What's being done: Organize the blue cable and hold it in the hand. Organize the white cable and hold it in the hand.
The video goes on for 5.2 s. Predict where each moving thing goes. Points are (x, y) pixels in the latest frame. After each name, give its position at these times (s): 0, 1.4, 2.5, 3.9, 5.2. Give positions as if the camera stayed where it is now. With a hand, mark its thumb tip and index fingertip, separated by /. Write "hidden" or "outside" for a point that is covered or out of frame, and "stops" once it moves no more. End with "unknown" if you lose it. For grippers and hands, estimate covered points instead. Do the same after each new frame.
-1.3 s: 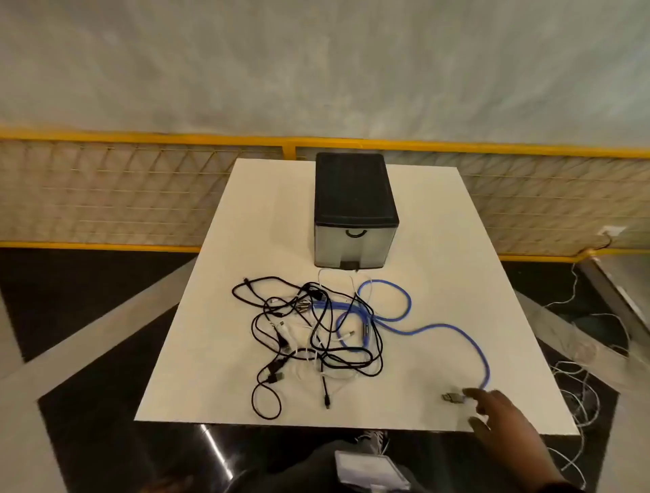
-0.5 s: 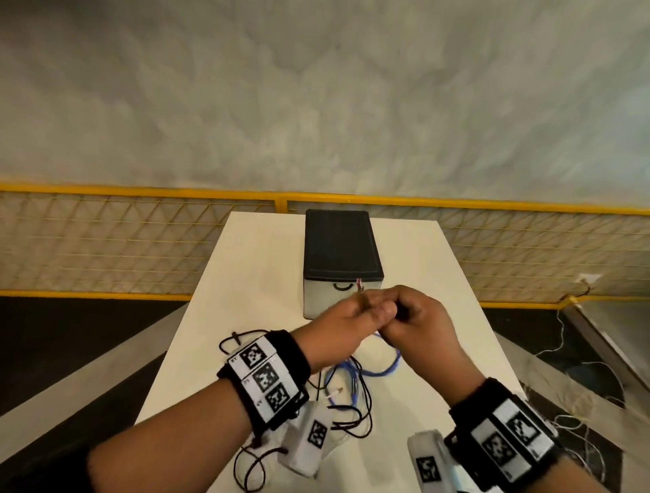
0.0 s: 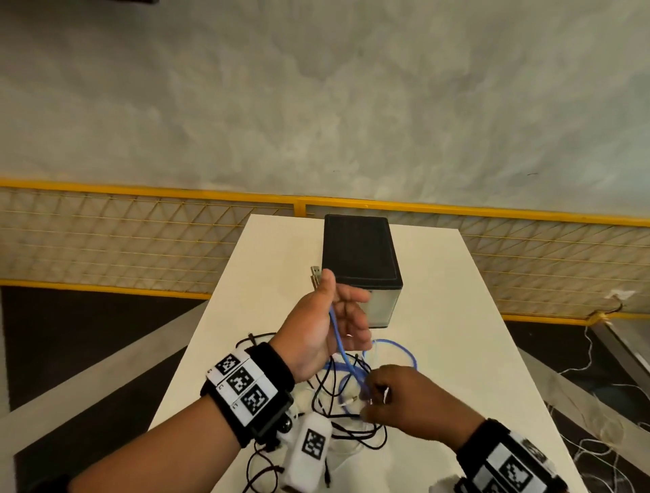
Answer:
blue USB cable: (352, 368) (391, 338) (352, 404) (321, 433) (314, 407)
white USB cable: (306, 422) (306, 422) (306, 422) (306, 422) (342, 387)
left hand: (330, 273)/(370, 300) (398, 366)/(386, 364) outside/(302, 492) (273, 301)/(292, 323) (359, 303)/(365, 316)
right hand: (362, 412)/(370, 404) (387, 299)/(357, 316) (382, 309)/(370, 310) outside (368, 304)/(364, 302)

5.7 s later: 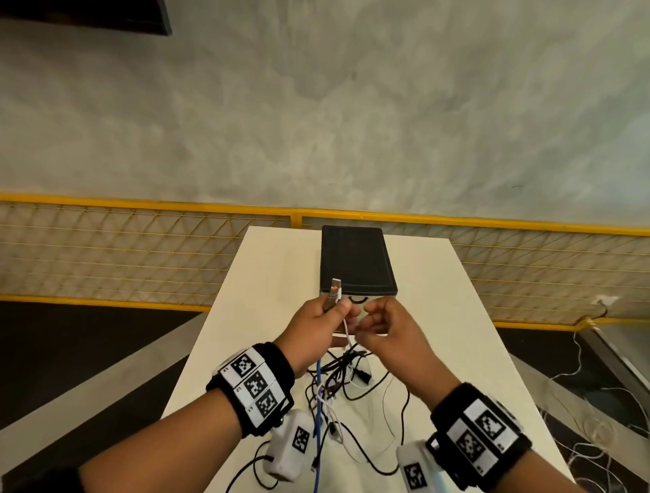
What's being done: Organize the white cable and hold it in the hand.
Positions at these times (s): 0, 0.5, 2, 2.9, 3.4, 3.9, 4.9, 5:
blue USB cable: (318, 412) (321, 402) (315, 433) (268, 478) (334, 351) (288, 450) (281, 443) (278, 454)
white USB cable: (330, 407) (345, 331) (379, 408) (348, 394) (358, 386) (344, 396) (302, 470) outside
left hand: (344, 298)/(358, 311) (336, 247)/(350, 279) (360, 344)/(359, 359) (325, 457)/(310, 443) (358, 362)/(359, 362) (352, 401)/(337, 402) (329, 352)/(322, 366) (316, 344)/(309, 359)
right hand: (355, 336)/(363, 313) (345, 375)/(355, 351) (351, 334)/(339, 332) (368, 335)/(359, 332) (350, 336)/(341, 334) (365, 330)/(356, 331) (353, 376)/(349, 369) (367, 406)/(357, 400)

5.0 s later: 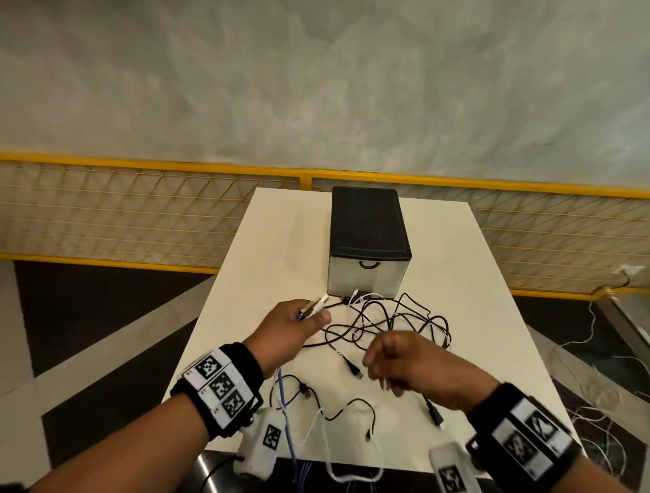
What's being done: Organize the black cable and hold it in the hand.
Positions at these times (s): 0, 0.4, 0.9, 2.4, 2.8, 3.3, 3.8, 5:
blue USB cable: (285, 415) (279, 412) (285, 407) (296, 419) (295, 383) (286, 426) (302, 358) hidden
white USB cable: (330, 462) (346, 467) (307, 417) (333, 419) (329, 378) (358, 383) (323, 356) (328, 382)
long black cable: (381, 323) (381, 323) (366, 324) (372, 341) (370, 346) (418, 328) (407, 331) (367, 392)
left hand: (325, 309)/(318, 324) (288, 276)/(312, 296) (312, 302)/(309, 343) (343, 333)/(317, 345) (359, 303)/(343, 305) (357, 424)/(356, 411) (356, 295)/(353, 292) (372, 323)/(372, 318)
right hand: (377, 372)/(367, 366) (393, 437)/(392, 436) (351, 379)/(358, 370) (399, 281)/(393, 282) (376, 294)/(370, 292) (401, 280)/(390, 277) (384, 300)/(374, 295) (364, 294)/(352, 294)

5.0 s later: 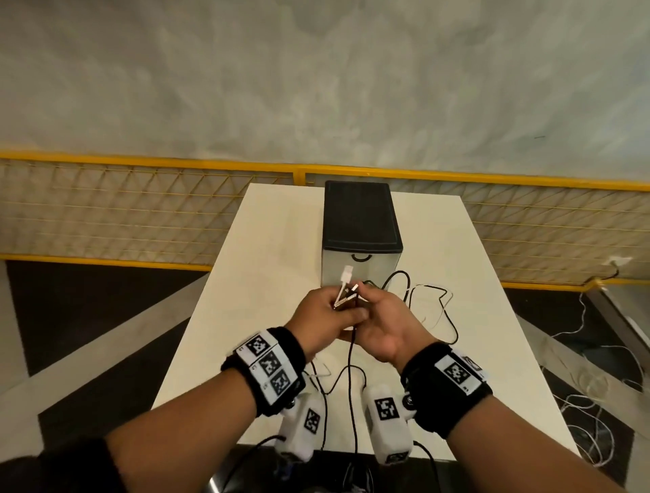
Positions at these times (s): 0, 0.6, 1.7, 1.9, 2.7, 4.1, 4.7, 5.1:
blue USB cable: hidden (259, 394) (260, 419) (285, 381) (262, 431) (280, 360) (298, 332) (315, 340)
white USB cable: (320, 371) (285, 377) (312, 406) (309, 390) (277, 433) (309, 347) (332, 332) (340, 336)
long black cable: (350, 371) (339, 357) (354, 350) (375, 343) (357, 349) (303, 363) (318, 365) (327, 361)
thick black cable: (398, 276) (398, 276) (398, 276) (398, 276) (398, 276) (327, 326) (354, 288) (368, 310)
left hand: (363, 313)/(363, 308) (326, 332)/(314, 337) (327, 393)/(319, 385) (348, 308)/(338, 313) (319, 411)/(312, 403) (303, 287)/(290, 313) (329, 259)/(331, 273) (362, 269)/(365, 275)
right hand: (355, 286)/(343, 286) (386, 279)/(374, 275) (406, 273)/(397, 266) (387, 282)/(380, 277) (400, 267)/(392, 270) (343, 299)/(327, 290) (357, 279)/(342, 263) (356, 256)/(356, 243)

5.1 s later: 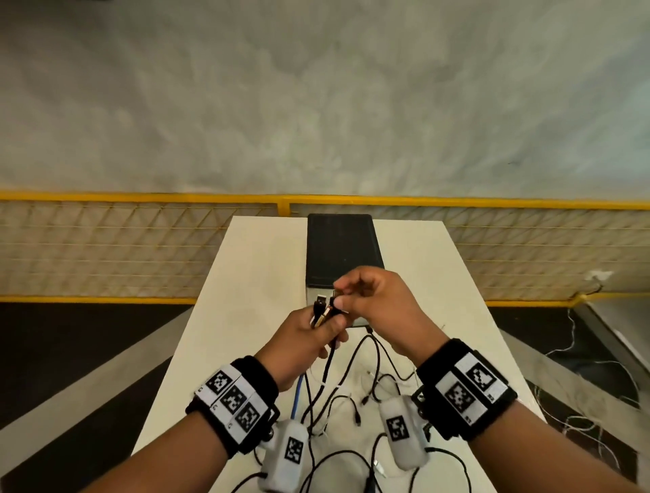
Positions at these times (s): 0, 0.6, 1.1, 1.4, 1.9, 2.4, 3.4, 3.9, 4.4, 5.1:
blue USB cable: (297, 398) (288, 430) (283, 430) (281, 444) (237, 478) (267, 462) outside outside (238, 490) (258, 445)
white USB cable: (323, 391) (313, 398) (312, 399) (329, 423) (279, 453) (308, 467) (305, 459) outside outside (301, 451)
long black cable: (310, 422) (307, 439) (298, 459) (295, 476) (248, 490) (282, 470) (288, 460) outside outside (275, 458)
thick black cable: (350, 366) (328, 423) (323, 420) (334, 392) (327, 408) (297, 450) outside (323, 465) outside outside
left hand: (343, 316)/(347, 321) (324, 331)/(329, 350) (297, 318)/(295, 344) (299, 327)/(299, 359) (284, 377)/(259, 390) (332, 382)/(324, 375) (354, 377)/(352, 357) (329, 460)/(315, 443) (275, 364)/(278, 371) (304, 361)/(295, 367)
right hand: (337, 302)/(336, 290) (323, 370)/(340, 369) (324, 374)/(328, 415) (315, 387)/(313, 407) (359, 331)/(346, 331) (347, 320)/(310, 348) (339, 315)/(319, 315) (373, 310)/(364, 309) (354, 420)/(361, 428) (354, 414)/(353, 387)

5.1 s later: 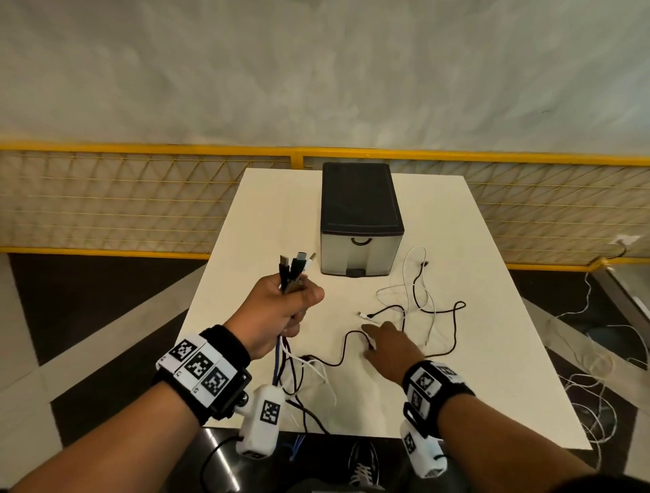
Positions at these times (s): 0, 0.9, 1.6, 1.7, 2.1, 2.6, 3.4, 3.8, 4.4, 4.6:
blue USB cable: (276, 364) (313, 356) (315, 363) (316, 367) (277, 378) (317, 368) (279, 374) (299, 349) (306, 341) (320, 337)
white USB cable: (317, 371) (352, 353) (343, 366) (342, 364) (299, 356) (335, 374) (309, 361) (322, 341) (332, 331) (340, 339)
long black cable: (292, 376) (328, 379) (331, 371) (332, 371) (303, 401) (321, 364) (297, 403) (311, 378) (318, 353) (330, 338)
thick black cable: (307, 412) (337, 411) (340, 408) (339, 409) (318, 413) (334, 433) (302, 406) (320, 400) (326, 390) (313, 349)
short thin black cable: (343, 351) (361, 354) (366, 317) (371, 315) (333, 340) (389, 396) (339, 390) (345, 329) (358, 298) (373, 292)
thin white cable: (411, 290) (411, 290) (411, 290) (411, 290) (411, 290) (411, 290) (411, 290) (411, 290) (409, 272) (384, 243)
left hand: (319, 294)/(311, 298) (364, 269)/(371, 274) (351, 267)/(363, 278) (350, 270)/(362, 286) (268, 250)/(281, 263) (383, 292)/(390, 276) (275, 250)/(280, 270) (321, 273)/(307, 274) (325, 263)/(320, 274) (339, 251)/(350, 264)
right hand: (365, 351)/(364, 329) (363, 245)/(368, 244) (374, 296)/(362, 298) (380, 290)/(378, 298) (415, 299)/(412, 304) (389, 259)/(343, 264) (401, 432)/(395, 425) (393, 323)/(389, 317) (376, 313)/(372, 319) (376, 266)/(375, 267)

